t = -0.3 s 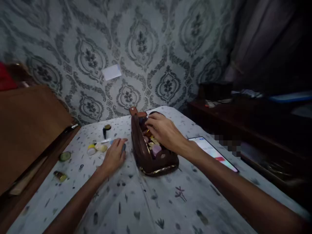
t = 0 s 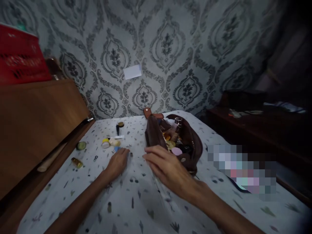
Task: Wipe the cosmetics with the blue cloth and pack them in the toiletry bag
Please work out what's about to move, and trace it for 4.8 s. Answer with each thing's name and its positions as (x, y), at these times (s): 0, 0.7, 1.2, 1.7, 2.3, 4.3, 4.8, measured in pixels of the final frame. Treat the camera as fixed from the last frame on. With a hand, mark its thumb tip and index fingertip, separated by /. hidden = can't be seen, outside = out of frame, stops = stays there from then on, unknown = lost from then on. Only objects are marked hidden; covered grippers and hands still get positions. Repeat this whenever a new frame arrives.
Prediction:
blue cloth: (116, 150) (101, 151) (108, 163) (110, 161) (112, 165) hidden (122, 155)
white cosmetic stick: hidden (115, 164) (114, 168) (117, 165) (119, 163) (119, 155) (123, 154)
left hand: (124, 157)/(131, 152) (113, 156)/(116, 155) (109, 153)/(112, 159) (109, 156)/(114, 156) (113, 156)/(116, 161) unknown
right hand: (149, 159)/(142, 160) (119, 169)/(117, 163) (119, 170)/(116, 168) (119, 166)/(120, 167) (120, 162)/(120, 162) (118, 161)/(122, 159) (118, 162)/(126, 162)

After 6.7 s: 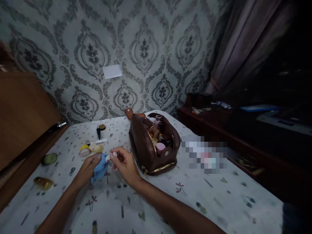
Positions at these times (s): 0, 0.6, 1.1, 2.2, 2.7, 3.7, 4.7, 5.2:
blue cloth: (100, 169) (125, 148) (140, 150) (141, 154) (122, 160) (82, 167) (68, 155) (66, 157)
white cosmetic stick: (111, 157) (141, 133) (161, 110) hidden hidden hidden hidden hidden
gold perfume bottle: (44, 183) (44, 183) (44, 183) (44, 183) (44, 183) (82, 195) (109, 173) (109, 172)
left hand: (103, 154)/(104, 162) (130, 143)/(126, 135) (143, 146)/(149, 136) (140, 151)/(145, 137) (120, 161)/(124, 152) (81, 171)/(83, 170) (62, 147)/(66, 144) (65, 149)/(62, 150)
right hand: (110, 155)/(110, 155) (151, 127)/(146, 125) (172, 100)/(168, 102) (145, 121)/(142, 120) (142, 126)/(139, 130) (104, 186)/(100, 183) (113, 187)/(105, 190) (114, 189)/(107, 190)

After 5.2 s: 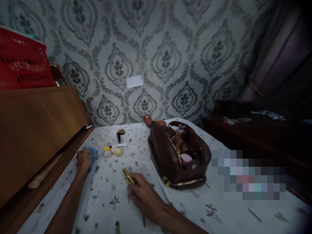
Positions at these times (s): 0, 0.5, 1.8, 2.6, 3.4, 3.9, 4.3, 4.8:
blue cloth: (92, 156) (108, 135) hidden (126, 162) (126, 174) stops
left hand: (92, 149)/(90, 149) (104, 128)/(105, 128) unknown
right hand: (135, 196)/(128, 194) (135, 195)/(128, 194) (134, 191)/(127, 192) (136, 181)/(132, 180) (131, 186)/(131, 178) (133, 185)/(133, 174) (131, 187)/(132, 177) (132, 175)/(133, 187)

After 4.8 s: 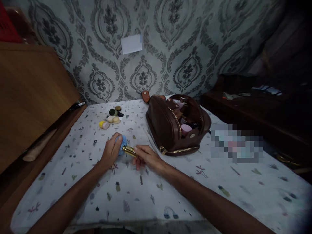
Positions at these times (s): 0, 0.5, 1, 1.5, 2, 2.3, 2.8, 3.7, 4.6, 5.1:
blue cloth: (122, 144) (126, 143) (127, 143) (131, 143) (129, 152) (127, 149) (127, 153) (168, 132) (173, 131) (176, 130)
gold perfume bottle: (129, 151) (131, 143) (131, 148) (136, 142) (132, 153) (132, 147) (132, 147) (195, 137) (189, 108) hidden
left hand: (122, 136)/(122, 143) (123, 135)/(125, 134) (131, 140)/(129, 147) (135, 148)/(133, 135) (133, 145)/(130, 152) (128, 141)/(130, 140) (127, 141)/(128, 145) (167, 121)/(165, 124) unknown
right hand: (131, 146)/(132, 156) (136, 141)/(134, 149) (127, 155)/(131, 159) (137, 143)/(137, 143) (137, 142)/(134, 141) (139, 138)/(140, 142) (139, 142)/(138, 144) (219, 138)/(209, 136) (191, 110)/(188, 109) (180, 122)/(174, 122)

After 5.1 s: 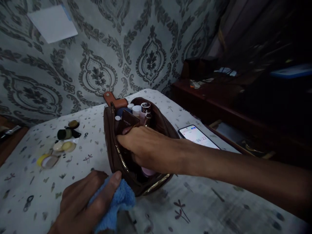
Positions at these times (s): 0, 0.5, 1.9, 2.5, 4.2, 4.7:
blue cloth: (115, 201) hidden (76, 155) hidden hidden (79, 189)
black cosmetic tube: (76, 134) (76, 134) (76, 134) hidden (91, 165) (97, 161)
right hand: (137, 151)/(127, 155) (139, 152)/(131, 155) (106, 209)/(87, 212) outside (91, 203)/(91, 194) (91, 201)/(93, 196)

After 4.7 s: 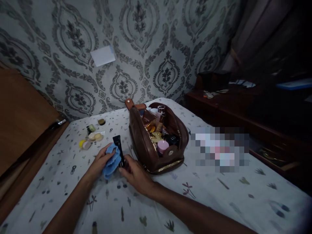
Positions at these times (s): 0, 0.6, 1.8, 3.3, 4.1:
blue cloth: (112, 161) (104, 153) (117, 172) (110, 168) (108, 165)
black cosmetic tube: (119, 151) (116, 159) hidden (109, 173) (114, 169)
left hand: (116, 150)/(115, 145) (103, 148)/(105, 142) (111, 171)/(117, 169) (113, 179)/(110, 169) (111, 171)/(109, 163)
right hand: (120, 170)/(121, 167) (117, 175)/(115, 168) (114, 180)/(116, 170) (115, 176)/(113, 178) (113, 174)/(116, 171)

